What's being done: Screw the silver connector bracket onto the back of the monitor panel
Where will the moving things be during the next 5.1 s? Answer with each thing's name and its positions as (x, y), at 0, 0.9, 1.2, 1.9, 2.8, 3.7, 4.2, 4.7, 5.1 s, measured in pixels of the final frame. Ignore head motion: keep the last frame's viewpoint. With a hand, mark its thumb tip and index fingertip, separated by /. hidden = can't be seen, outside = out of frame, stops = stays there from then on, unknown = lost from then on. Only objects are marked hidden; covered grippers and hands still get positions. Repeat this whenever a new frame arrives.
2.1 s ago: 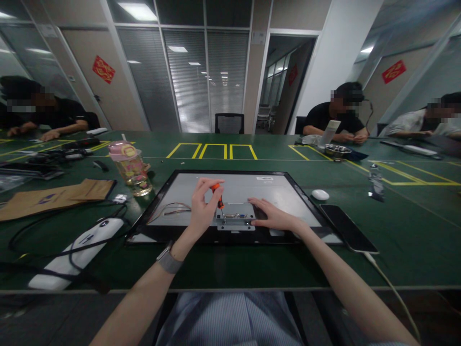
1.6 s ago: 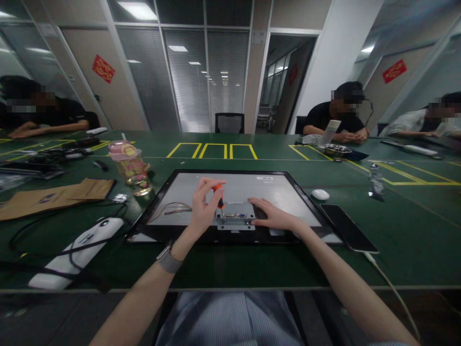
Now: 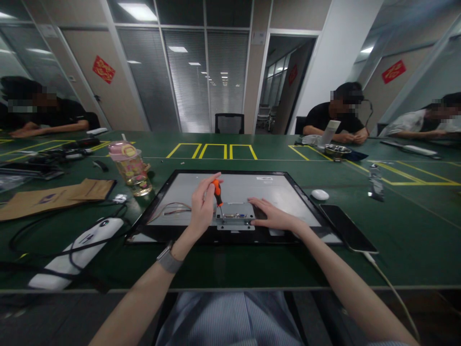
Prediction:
left hand: (213, 185)/(222, 175) (214, 185)/(222, 182) (219, 186)/(218, 176) (218, 185)/(221, 183) (216, 185)/(220, 177) (220, 185)/(220, 182) (219, 185)/(220, 180) (219, 186)/(223, 179) (225, 190)/(225, 182)

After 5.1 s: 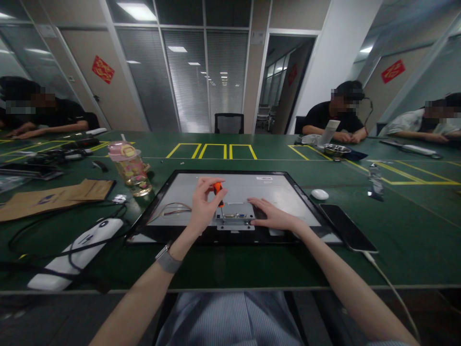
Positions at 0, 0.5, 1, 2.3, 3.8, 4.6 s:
left hand: (224, 190)/(225, 182) (215, 184)/(221, 175) (215, 184)/(219, 174) (224, 191)/(226, 180) (224, 195)/(226, 178) (224, 198)/(230, 179)

